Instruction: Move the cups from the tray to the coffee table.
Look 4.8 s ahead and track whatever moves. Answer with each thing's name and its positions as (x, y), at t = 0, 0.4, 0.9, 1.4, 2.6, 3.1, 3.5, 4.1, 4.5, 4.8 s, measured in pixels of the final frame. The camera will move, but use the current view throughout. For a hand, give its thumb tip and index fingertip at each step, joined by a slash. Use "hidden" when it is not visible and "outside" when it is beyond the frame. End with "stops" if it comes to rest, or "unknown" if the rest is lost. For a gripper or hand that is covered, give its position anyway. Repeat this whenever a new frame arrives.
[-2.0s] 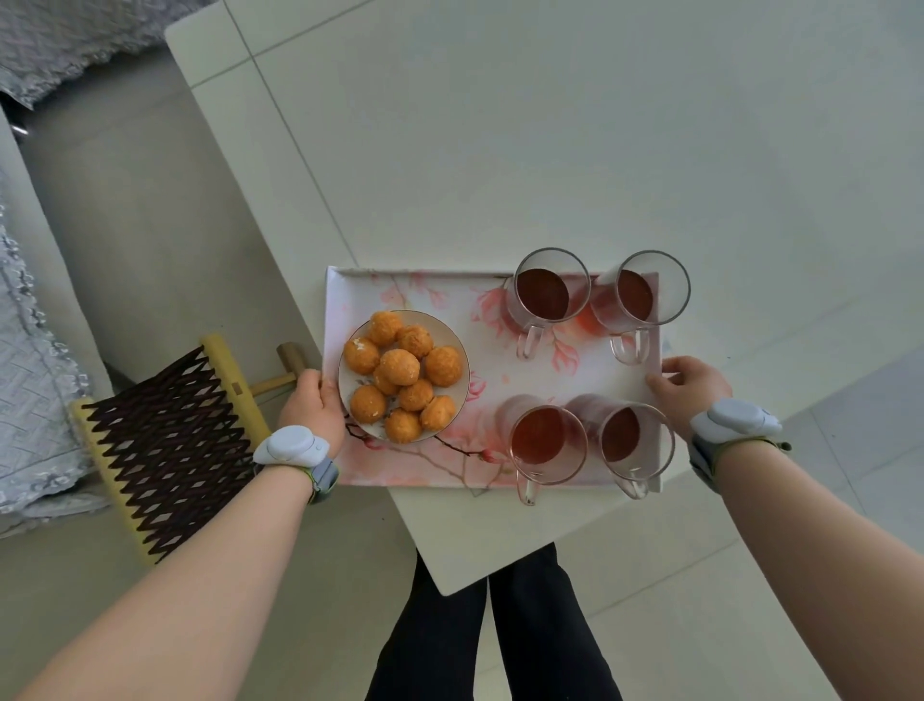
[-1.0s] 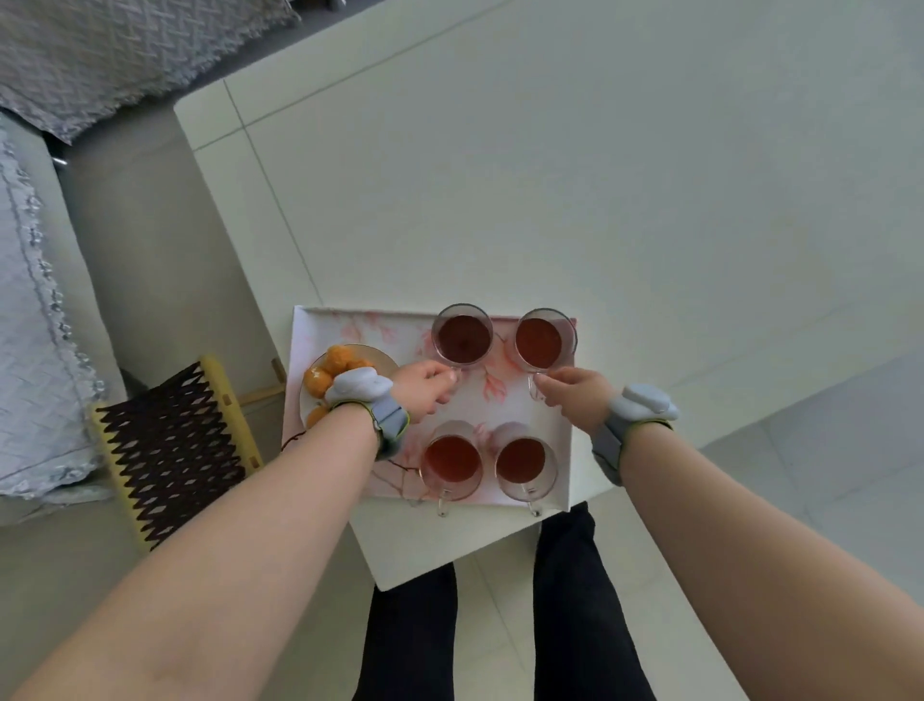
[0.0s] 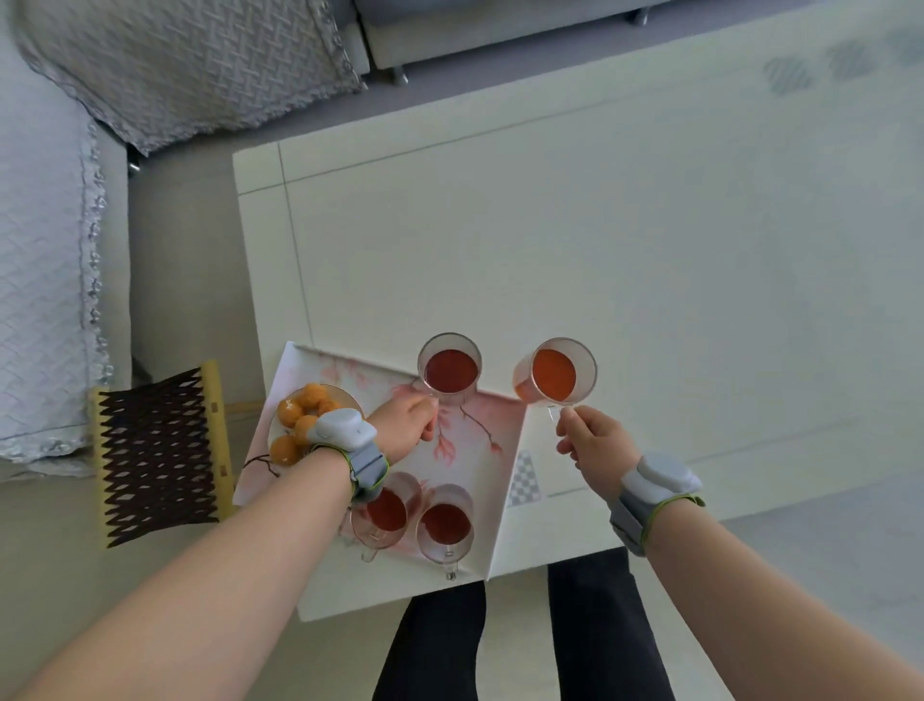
glass mug of dark tea: (450, 370) (629, 319) (766, 211) (837, 116) (829, 89) (677, 125) (573, 144) (554, 152) stops
glass mug of amber tea: (554, 373) (737, 323) (879, 215) outside outside (907, 74) stops
left hand: (432, 398)/(430, 426) (614, 349)/(619, 380) (755, 238)/(762, 268) (836, 136)/(842, 163) (835, 106)/(845, 128) (682, 141)/(696, 163) (579, 162)/(595, 178) (567, 194)/(544, 186) (604, 292)/(575, 270) (560, 419)/(533, 391)
right hand: (565, 410)/(558, 437) (774, 351)/(772, 389) outside/(915, 271) outside outside (747, 150)/(733, 127) (652, 180)/(641, 156) (636, 193)/(626, 162) (656, 290)/(635, 257) (642, 405)/(613, 376)

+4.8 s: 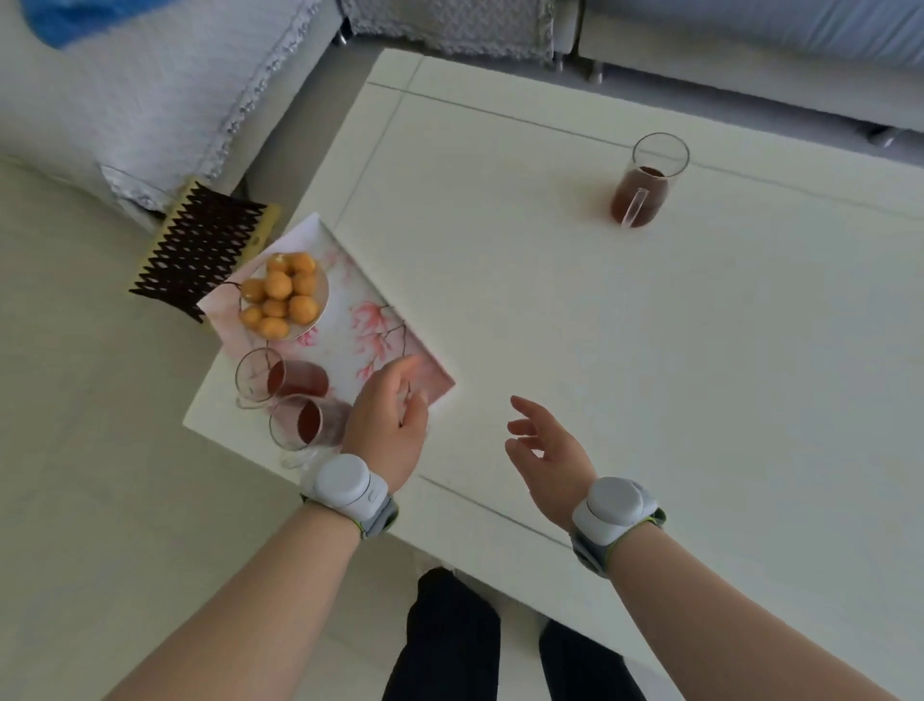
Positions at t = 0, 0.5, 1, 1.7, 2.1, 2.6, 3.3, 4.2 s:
glass mug of amber tea: (283, 379) (283, 379) (284, 378) (332, 396) (516, 469) (810, 580) outside (688, 540)
glass mug of reddish tea: (309, 422) (309, 422) (309, 422) (369, 445) (593, 545) outside outside outside
left hand: (417, 388)/(417, 352) (207, 419)/(212, 390) (246, 400)/(254, 415) (307, 427)/(308, 452) (488, 498)/(477, 518) (788, 619)/(764, 638) outside (667, 568)/(655, 590)
right hand: (509, 438)/(507, 397) (306, 491)/(311, 458) (278, 461)/(263, 464) (373, 485)/(352, 512) (590, 583)/(565, 606) outside outside (729, 642)/(763, 598)

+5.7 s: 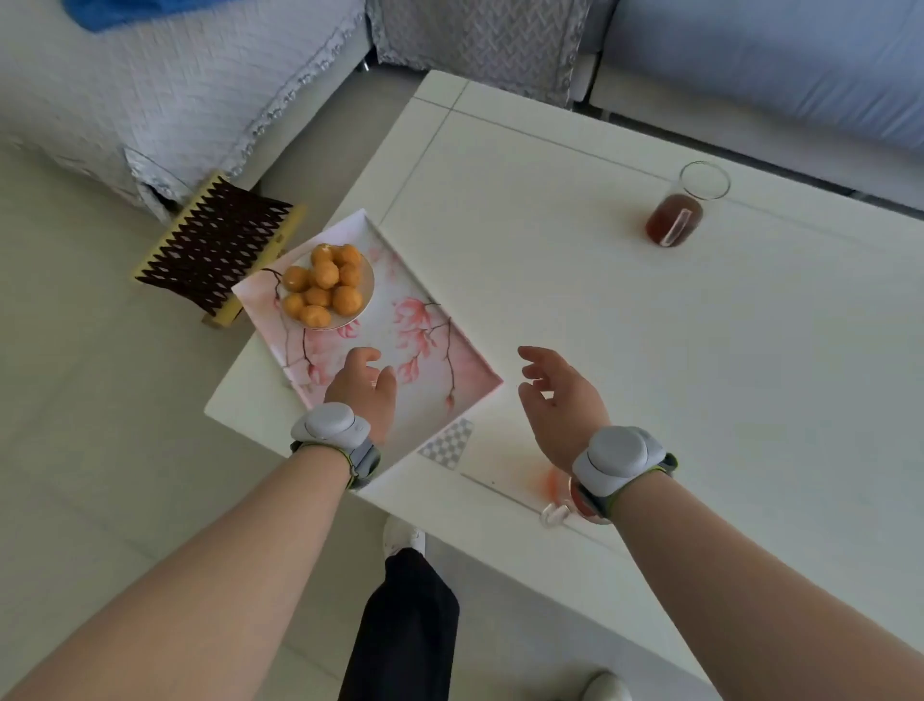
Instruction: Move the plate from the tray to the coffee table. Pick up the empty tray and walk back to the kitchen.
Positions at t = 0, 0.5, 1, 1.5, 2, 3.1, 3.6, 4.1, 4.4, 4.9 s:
glass plate of round pastries: (326, 286) (326, 286) (341, 293) (382, 285) (544, 289) (800, 434) (788, 438) (833, 437) (833, 437) hidden
left hand: (387, 366)/(378, 354) (271, 311)/(268, 303) (279, 298)/(289, 294) (318, 280)/(321, 272) (487, 274)/(491, 264) (825, 404)/(820, 414) (816, 416)/(799, 403) (689, 282)/(687, 265) (438, 246)/(440, 228) (280, 289)/(287, 268)
right hand: (530, 384)/(518, 348) (383, 318)/(385, 301) (382, 299)/(383, 291) (428, 290)/(426, 285) (614, 304)/(603, 293) (905, 490)/(900, 470) (909, 497)/(900, 477) (876, 366)/(883, 331) (606, 296)/(617, 258) (447, 402)/(485, 384)

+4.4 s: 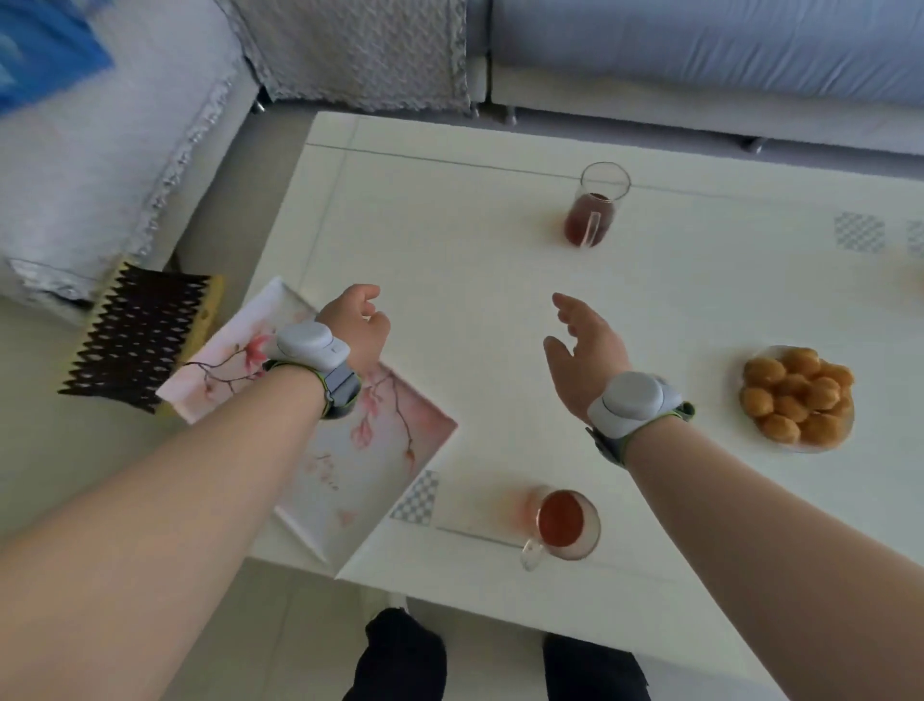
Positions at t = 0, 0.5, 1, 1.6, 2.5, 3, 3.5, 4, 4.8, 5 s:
pink floral tray: (315, 419) (315, 419) (324, 407) (284, 422) outside hidden hidden hidden outside outside
left hand: (376, 312)/(375, 289) (226, 381)/(229, 355) (224, 367)/(219, 347) (147, 410)/(143, 430) unknown
right hand: (552, 336)/(556, 293) (423, 463)/(457, 433) (427, 481)/(436, 470) (437, 395)/(442, 408) outside outside outside outside outside outside

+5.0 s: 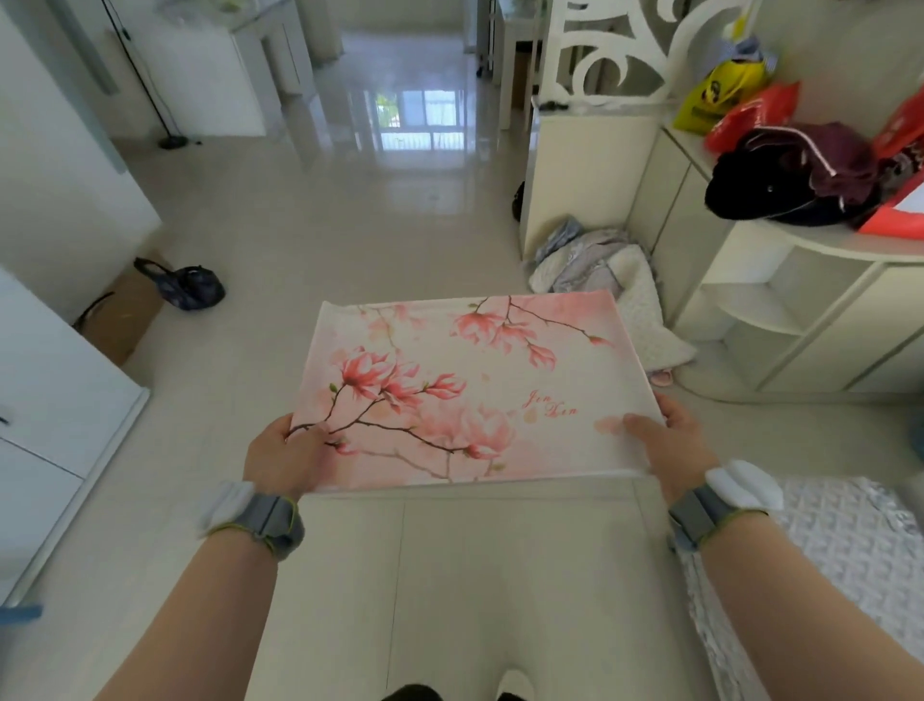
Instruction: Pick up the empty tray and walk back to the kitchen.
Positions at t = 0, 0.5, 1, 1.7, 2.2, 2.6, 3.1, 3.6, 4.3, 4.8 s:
pink floral tray: (474, 390) (442, 239) (482, 157) (462, 98) (458, 70) (452, 45) (439, 27) (452, 14) outside outside
left hand: (325, 423)/(324, 420) (341, 255)/(341, 258) (407, 163)/(407, 168) (406, 106)/(405, 109) (410, 76)/(409, 81) (410, 53)/(409, 57) (402, 30)/(401, 35) (418, 19)/(418, 22) (412, 2)/(411, 5) outside
right hand: (620, 421)/(619, 396) (542, 254)/(543, 242) (558, 174)/(559, 169) (520, 105)/(521, 102) (507, 76)/(508, 71) (496, 51)/(494, 47) (478, 35)/(476, 33) (484, 18)/(483, 17) (470, 2)/(471, 1) outside

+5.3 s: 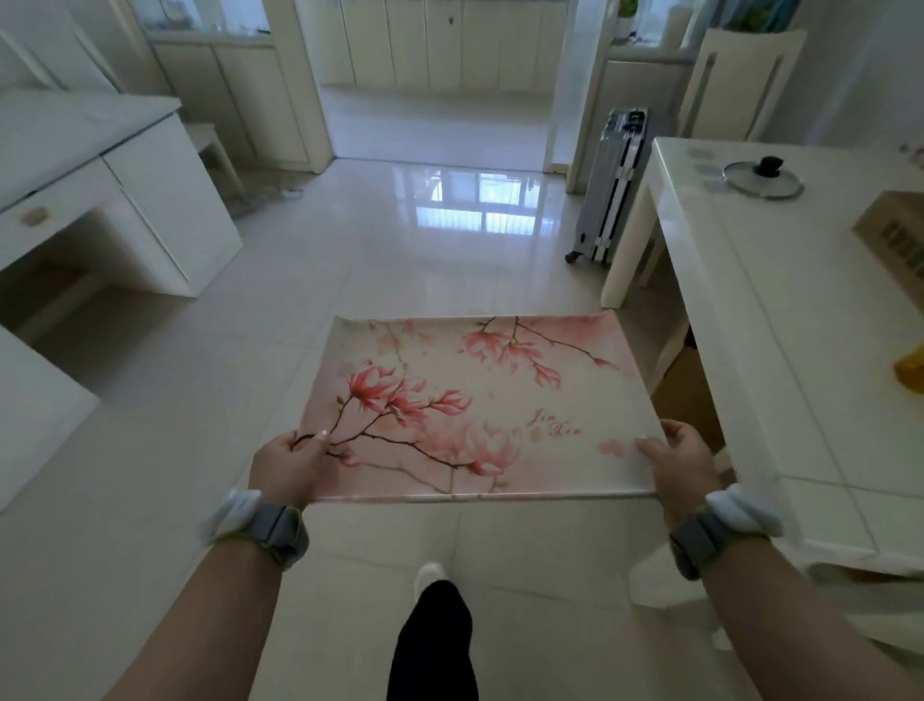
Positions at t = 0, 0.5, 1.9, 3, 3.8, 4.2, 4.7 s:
pink floral tray: (479, 406) (471, 233) (483, 79) (470, 24) (468, 2) outside outside
left hand: (328, 432)/(330, 442) (368, 243)/(366, 250) (422, 82)/(426, 92) (425, 21)/(428, 29) (431, 3)/(434, 11) outside outside
right hand: (633, 435)/(649, 421) (575, 253)/(587, 251) (534, 85)/(534, 85) (509, 34)/(509, 34) (500, 8)/(501, 6) outside outside

